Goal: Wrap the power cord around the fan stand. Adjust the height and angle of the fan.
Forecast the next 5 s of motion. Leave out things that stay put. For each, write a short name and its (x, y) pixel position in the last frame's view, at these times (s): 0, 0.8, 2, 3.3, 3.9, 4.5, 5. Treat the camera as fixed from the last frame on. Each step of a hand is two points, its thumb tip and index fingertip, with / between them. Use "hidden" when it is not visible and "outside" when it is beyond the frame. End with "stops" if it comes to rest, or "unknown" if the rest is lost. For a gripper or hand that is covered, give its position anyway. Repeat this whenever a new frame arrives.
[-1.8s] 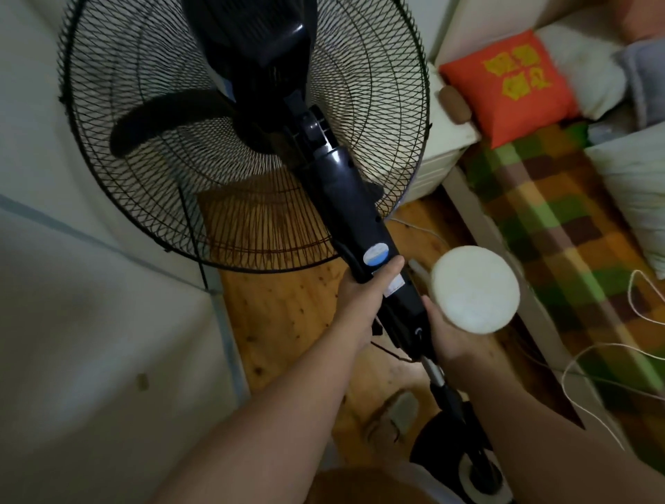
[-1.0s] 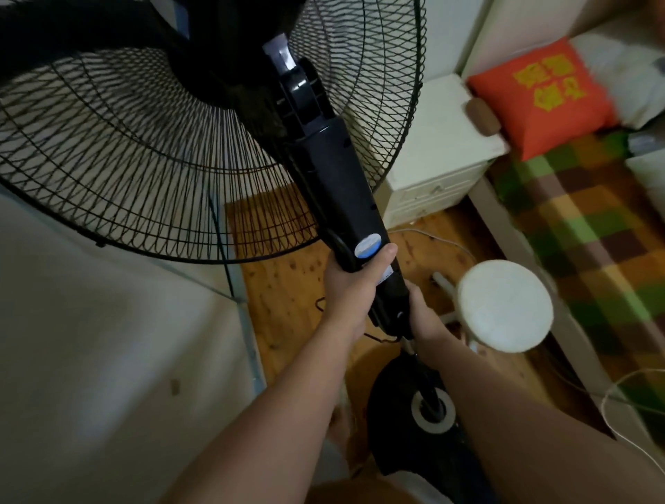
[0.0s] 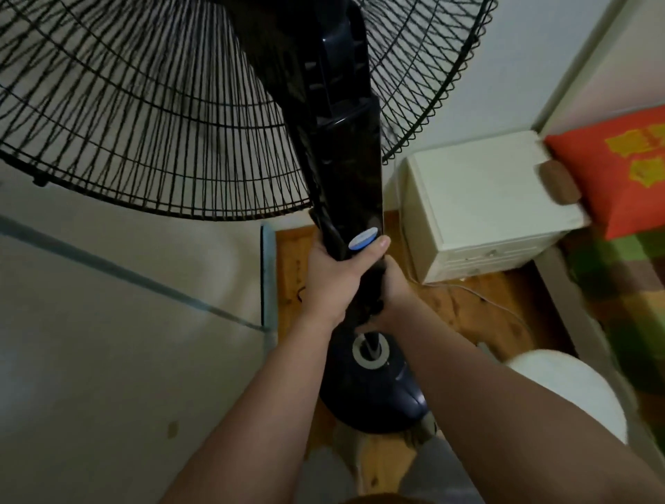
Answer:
black pedestal fan: (343, 171) (305, 150) (306, 163) (310, 143) (303, 149) (299, 146) (293, 141)
left hand: (388, 241)/(358, 221) (335, 184)/(315, 178) (337, 187)/(313, 186) (330, 203)/(320, 192) (313, 193)/(310, 185) (314, 191)/(314, 189) (323, 189)/(315, 189)
right hand: (370, 257)/(349, 268) (331, 203)/(320, 211) (340, 195)/(332, 202) (307, 188)/(318, 161) (311, 197)/(320, 167) (317, 201)/(316, 179) (318, 202)/(316, 178)

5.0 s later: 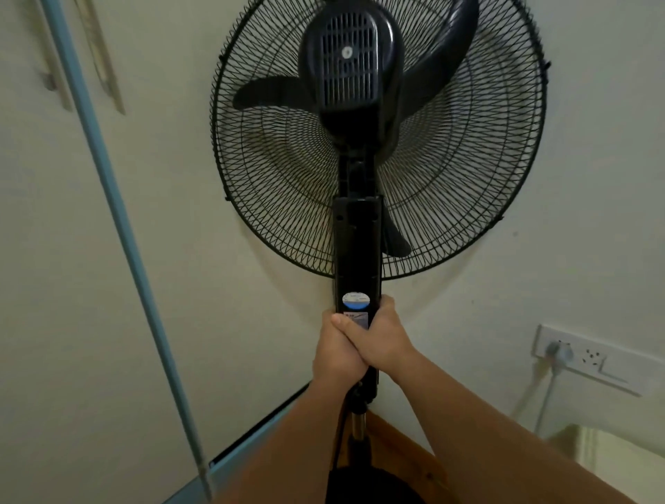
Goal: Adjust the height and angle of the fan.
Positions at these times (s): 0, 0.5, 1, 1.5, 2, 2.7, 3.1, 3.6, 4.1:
left hand: (362, 316)/(360, 316) (344, 313)/(371, 316) (348, 313)/(378, 328) (352, 345)/(345, 328) (354, 354)/(351, 332) (391, 328)/(360, 300) (385, 318)/(350, 299) (380, 333)/(354, 301) (375, 342)/(352, 300)
right hand: (334, 316)/(365, 299) (329, 315)/(366, 305) (338, 322)/(368, 309) (339, 322)/(371, 313) (351, 334)/(375, 322) (391, 345)/(368, 338) (373, 351)/(364, 348) (368, 353)/(361, 365) (366, 365)/(354, 361)

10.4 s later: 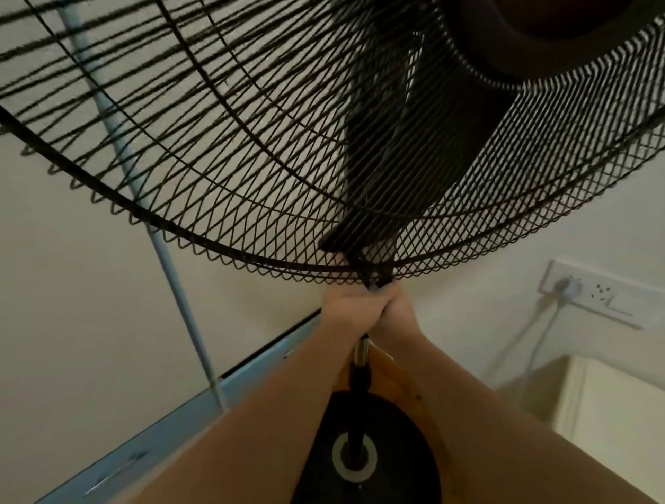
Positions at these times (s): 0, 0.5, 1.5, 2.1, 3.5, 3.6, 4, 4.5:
black pedestal fan: (372, 218) (370, 216) (364, 215) (369, 220) (366, 222) (363, 221) (364, 212) (361, 204)
left hand: (395, 277)/(365, 251) (388, 277)/(363, 264) (381, 278)/(368, 268) (386, 284)/(377, 277) (375, 289)/(370, 278) (375, 286)/(368, 274) (372, 277)/(367, 258) (364, 263)/(350, 243)
right hand: (366, 289)/(349, 291) (354, 295)/(366, 283) (357, 301)/(371, 290) (354, 304)/(374, 280) (342, 350)/(354, 336) (342, 346)/(352, 336) (341, 335)/(353, 323) (372, 280)/(378, 260)

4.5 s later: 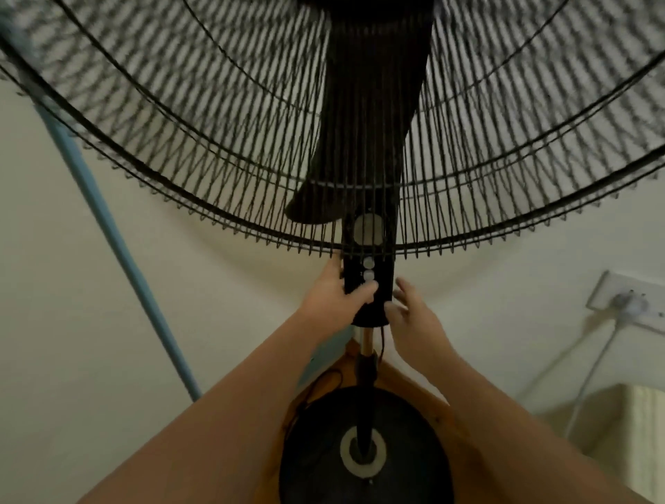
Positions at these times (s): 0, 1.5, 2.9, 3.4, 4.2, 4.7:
black pedestal fan: (369, 208) (371, 168) (369, 219) (371, 248) (371, 265) (370, 264)
left hand: (377, 282)/(359, 256) (200, 217)/(170, 191) (339, 337)/(323, 301) (386, 314)/(360, 276) (394, 291)/(349, 256) (391, 290)/(354, 259)
right hand: (386, 301)/(393, 275) outside (395, 350)/(408, 333) (352, 360)/(359, 345) (348, 358)/(357, 357) (347, 359)/(355, 355)

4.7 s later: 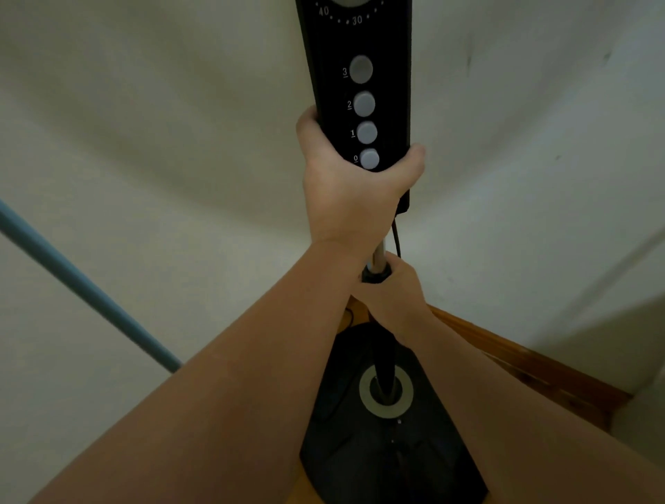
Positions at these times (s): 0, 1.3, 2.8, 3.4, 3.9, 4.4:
black pedestal fan: (366, 133) (368, 133) (368, 144) (368, 149) (367, 159) (366, 178)
left hand: (408, 153)/(337, 112) (410, 154)/(337, 111) (408, 165)/(337, 119) (408, 172)/(339, 127) (412, 190)/(342, 146) (414, 224)/(344, 181)
right hand: (351, 285)/(362, 279) (352, 293)/(363, 283) (347, 286)/(376, 271) (358, 296)/(367, 281) stops

